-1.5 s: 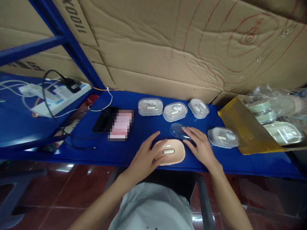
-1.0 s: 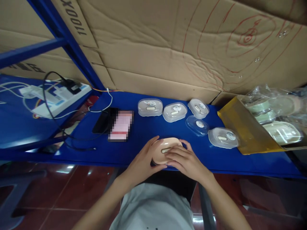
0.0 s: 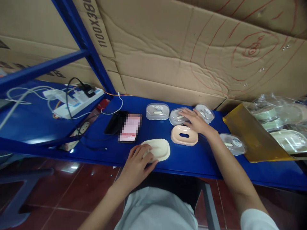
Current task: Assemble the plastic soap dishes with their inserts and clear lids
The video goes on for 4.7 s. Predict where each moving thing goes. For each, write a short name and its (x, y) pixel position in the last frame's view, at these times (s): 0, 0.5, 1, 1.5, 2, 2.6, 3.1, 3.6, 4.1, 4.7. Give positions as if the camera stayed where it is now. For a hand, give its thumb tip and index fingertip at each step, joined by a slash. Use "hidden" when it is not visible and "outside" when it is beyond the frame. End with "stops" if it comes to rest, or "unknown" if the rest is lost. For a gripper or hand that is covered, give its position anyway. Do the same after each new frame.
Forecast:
cream soap dish base: (156, 150) (163, 137) (158, 138) stops
grey slotted soap dish insert: (157, 112) (157, 112) (157, 112) (161, 113) (162, 115) (166, 114) (165, 113) (161, 112) stops
grey slotted soap dish insert: (179, 118) (184, 118) (182, 119) (189, 109) (204, 117) stops
clear lid with sticker: (179, 114) (183, 113) (183, 109) stops
grey slotted soap dish insert: (232, 145) (232, 145) (232, 145) (232, 145) (232, 145) (232, 145) (226, 146) (215, 164) (214, 160) (228, 131)
clear lid with sticker: (234, 142) (234, 142) (234, 142) (234, 142) (234, 142) (233, 142) (228, 144) (218, 157) (224, 139) (224, 139)
cream soap dish base: hidden hidden hidden hidden hidden hidden hidden hidden (220, 173) (215, 152)
left hand: (154, 158)/(152, 159) (166, 134)/(168, 127) (174, 126)/(177, 120) (160, 117)/(159, 107) (164, 118)/(163, 112) (165, 117)/(166, 115) (164, 117)/(166, 114) (211, 185)/(217, 170) (212, 172)/(213, 168) (217, 186)/(223, 167)
right hand: (185, 122)/(178, 113) (186, 115)/(184, 111) (181, 123)/(179, 119) (188, 116)/(186, 112) (180, 121)/(179, 122) (213, 134)/(210, 130) (229, 150)/(227, 140) (219, 156)/(217, 145) (214, 179)/(209, 165) (233, 140)/(228, 133)

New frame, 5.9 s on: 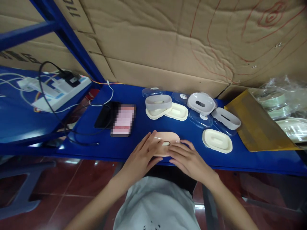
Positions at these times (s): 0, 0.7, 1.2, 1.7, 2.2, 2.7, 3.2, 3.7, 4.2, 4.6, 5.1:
peach slotted soap dish insert: (166, 143) (167, 145) (168, 146) (166, 146) (174, 141) (199, 123) stops
clear lid with sticker: (201, 119) (191, 125) (169, 142) (166, 143) (175, 138) (201, 120) stops
grey slotted soap dish insert: (158, 102) (158, 102) (158, 102) (158, 102) (158, 102) (158, 102) (155, 100) (167, 118) (159, 141) (161, 143) (162, 144)
cream soap dish base: (217, 141) (217, 141) (217, 141) (217, 141) (218, 143) (181, 139) (149, 143) (153, 142) hidden hidden hidden
left hand: (159, 155)/(163, 141) (157, 155)/(160, 143) (163, 156)/(161, 136) (163, 157)/(160, 135) (168, 153)/(166, 133) (182, 154)/(186, 141) (145, 159)/(152, 153) (150, 154)/(155, 145) (152, 155)/(154, 139) (154, 156)/(156, 143) (152, 157)/(153, 141)
right hand: (174, 157)/(164, 151) (188, 133)/(189, 119) (168, 159)/(166, 138) (165, 159)/(161, 139) (213, 155)/(215, 141) (188, 157)/(181, 146) (160, 114)/(156, 104) (173, 129)/(168, 124) (165, 155)/(159, 150) (166, 155)/(160, 148) (149, 101)/(146, 89)

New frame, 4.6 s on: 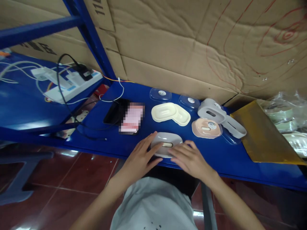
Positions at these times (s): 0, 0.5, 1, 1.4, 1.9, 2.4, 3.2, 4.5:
grey slotted soap dish insert: (167, 144) (167, 146) (169, 148) (169, 150) (169, 151) (167, 153) (170, 154) (158, 122)
clear lid with sticker: (161, 95) (159, 94) (170, 137) (171, 147) (170, 149) (168, 150) (171, 152) (159, 119)
cream soap dish base: (164, 112) (164, 112) (164, 112) (164, 112) (164, 112) (164, 112) (164, 112) (183, 151)
left hand: (160, 157)/(163, 144) (158, 158)/(161, 142) (159, 158)/(155, 135) (159, 159)/(162, 141) (160, 161)/(162, 140) (161, 162)/(162, 140) (163, 164)/(167, 143) (159, 132)/(157, 120)
right hand: (173, 157)/(167, 150) (157, 102)/(156, 90) (173, 153)/(170, 134) (173, 164)/(169, 147) (172, 164)/(168, 147) (171, 166)/(167, 148) (172, 170)/(171, 153) (189, 166)/(181, 159)

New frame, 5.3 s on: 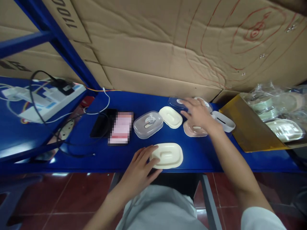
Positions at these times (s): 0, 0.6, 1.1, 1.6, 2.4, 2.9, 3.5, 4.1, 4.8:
cream soap dish base: (166, 155) (175, 156) (179, 165) hidden hidden hidden hidden hidden hidden
grey slotted soap dish insert: (201, 107) (201, 118) (179, 154) (174, 155) (164, 152) (165, 151) (168, 149) (168, 157) (153, 133)
cream soap dish base: (171, 117) (171, 117) (171, 117) (171, 117) (171, 117) (171, 117) (178, 137) (173, 144) (182, 142)
left hand: (158, 166)/(159, 162) (168, 166)/(171, 149) (175, 170)/(170, 143) (169, 167)/(168, 154) (157, 165)/(160, 155) (161, 165)/(166, 159) (157, 162)/(169, 158) (159, 163)/(159, 148) (149, 145)/(148, 136)
right hand: (183, 110)/(180, 101) (207, 127)/(206, 116) (191, 174)/(187, 140) (184, 168)/(179, 157) (172, 168)/(165, 155) (175, 130)/(171, 123) (188, 151)/(185, 148) (190, 157)/(184, 152) (193, 156)/(188, 154)

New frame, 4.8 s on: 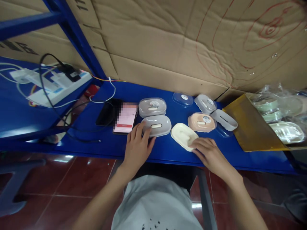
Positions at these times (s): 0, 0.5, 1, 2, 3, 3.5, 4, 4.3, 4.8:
grey slotted soap dish insert: (156, 126) (155, 124) (155, 124) (160, 124) (161, 119) stops
clear lid with sticker: (183, 99) (182, 98) (182, 107) (161, 121) (161, 116) stops
cream soap dish base: (185, 137) (177, 150) (177, 149) (177, 148) (177, 148) (172, 147) (170, 142) (169, 136) (167, 149)
grey slotted soap dish insert: (224, 119) (224, 119) (224, 119) (224, 119) (224, 119) (224, 118) (234, 127) (197, 149) (182, 143)
left hand: (153, 136)/(152, 128) (168, 160)/(170, 155) (169, 158)/(169, 156) (155, 132)/(152, 116) (159, 125)/(159, 114) (165, 155)/(167, 147) (162, 151)/(162, 150) (159, 146)/(159, 146) (168, 155)/(168, 144)
right hand: (194, 151)/(189, 148) (184, 106)/(182, 94) (184, 115)/(183, 104) (167, 132)/(164, 119) (173, 133)/(172, 115) (219, 119)/(215, 115) (230, 141)/(231, 134) (200, 163)/(196, 155) (186, 158)/(181, 149)

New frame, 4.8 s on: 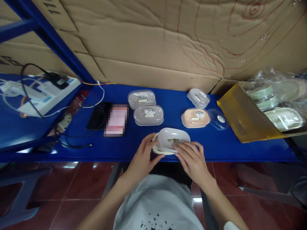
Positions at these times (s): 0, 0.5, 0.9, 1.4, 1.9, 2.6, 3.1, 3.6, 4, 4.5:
peach slotted soap dish insert: (196, 118) (196, 118) (196, 118) (196, 118) (196, 118) (198, 113) (201, 113) (196, 119) stops
clear lid with sticker: (197, 116) (197, 116) (197, 116) (197, 116) (197, 116) (199, 111) (202, 110) (200, 106) (202, 112) (202, 112)
grey slotted soap dish insert: (142, 100) (142, 100) (142, 100) (142, 100) (142, 100) (142, 100) (142, 100) (142, 100) (148, 90) (161, 91)
clear lid with sticker: (142, 97) (142, 97) (142, 97) (142, 97) (142, 97) (142, 97) (142, 97) (142, 97) (147, 88) (159, 91)
grey slotted soap dish insert: (148, 116) (148, 116) (148, 116) (148, 116) (148, 116) (145, 111) (160, 116) (161, 121) stops
clear lid with sticker: (149, 113) (149, 113) (149, 113) (149, 113) (149, 113) (146, 108) (160, 112) (162, 98) (164, 93) (164, 93)
grey slotted soap dish insert: (173, 141) (168, 145) (169, 144) (173, 145) (172, 146) (180, 100) stops
clear lid with sticker: (218, 119) (218, 119) (217, 120) (198, 144) (173, 143) (181, 97) stops
grey soap dish with clear lid: (199, 98) (199, 98) (199, 98) (199, 98) (199, 98) (199, 98) (199, 98) (199, 98) (201, 99) (205, 93)
left hand: (161, 153)/(159, 142) (160, 158)/(164, 143) (159, 156)/(164, 144) (162, 155)/(164, 138) (161, 155)/(164, 140) (155, 134)/(158, 121) (162, 122)/(162, 110) (162, 104)/(162, 95) (149, 92)/(148, 84) (158, 89)/(155, 85)
right hand: (179, 155)/(171, 146) (174, 160)/(162, 154) (214, 132)/(218, 121) (206, 157)/(205, 144) (181, 159)/(171, 151) (185, 121)/(188, 107) (195, 117)/(193, 105) (203, 93)/(199, 93) (199, 95)/(198, 89) (183, 104)/(175, 95)

